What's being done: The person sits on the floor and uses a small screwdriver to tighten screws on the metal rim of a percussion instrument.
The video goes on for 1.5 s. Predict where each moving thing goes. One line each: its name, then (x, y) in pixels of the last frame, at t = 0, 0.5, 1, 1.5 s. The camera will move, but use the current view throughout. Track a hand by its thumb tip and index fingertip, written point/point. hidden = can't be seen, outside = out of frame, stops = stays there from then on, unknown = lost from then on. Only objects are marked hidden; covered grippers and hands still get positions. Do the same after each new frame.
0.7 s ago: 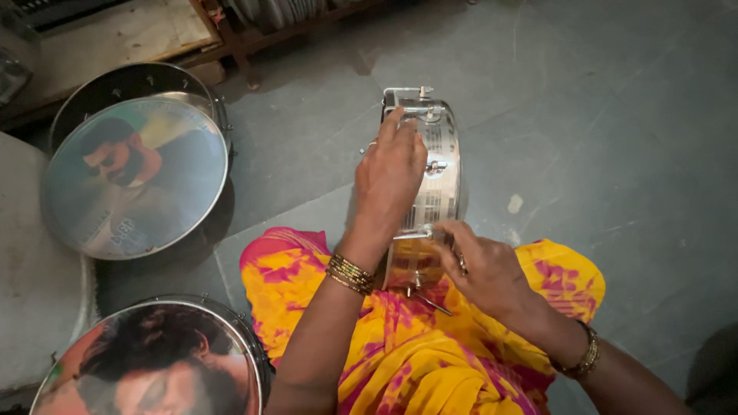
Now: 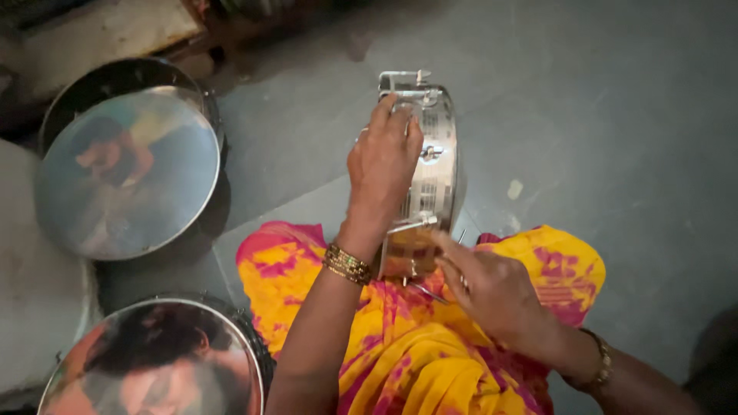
left hand: (414, 129)/(407, 117) (428, 163)/(413, 127) (424, 172)/(419, 131) (414, 158)/(410, 120)
right hand: (448, 272)/(439, 238) (434, 242)/(435, 230) (442, 243)/(441, 203) (441, 244)/(437, 200)

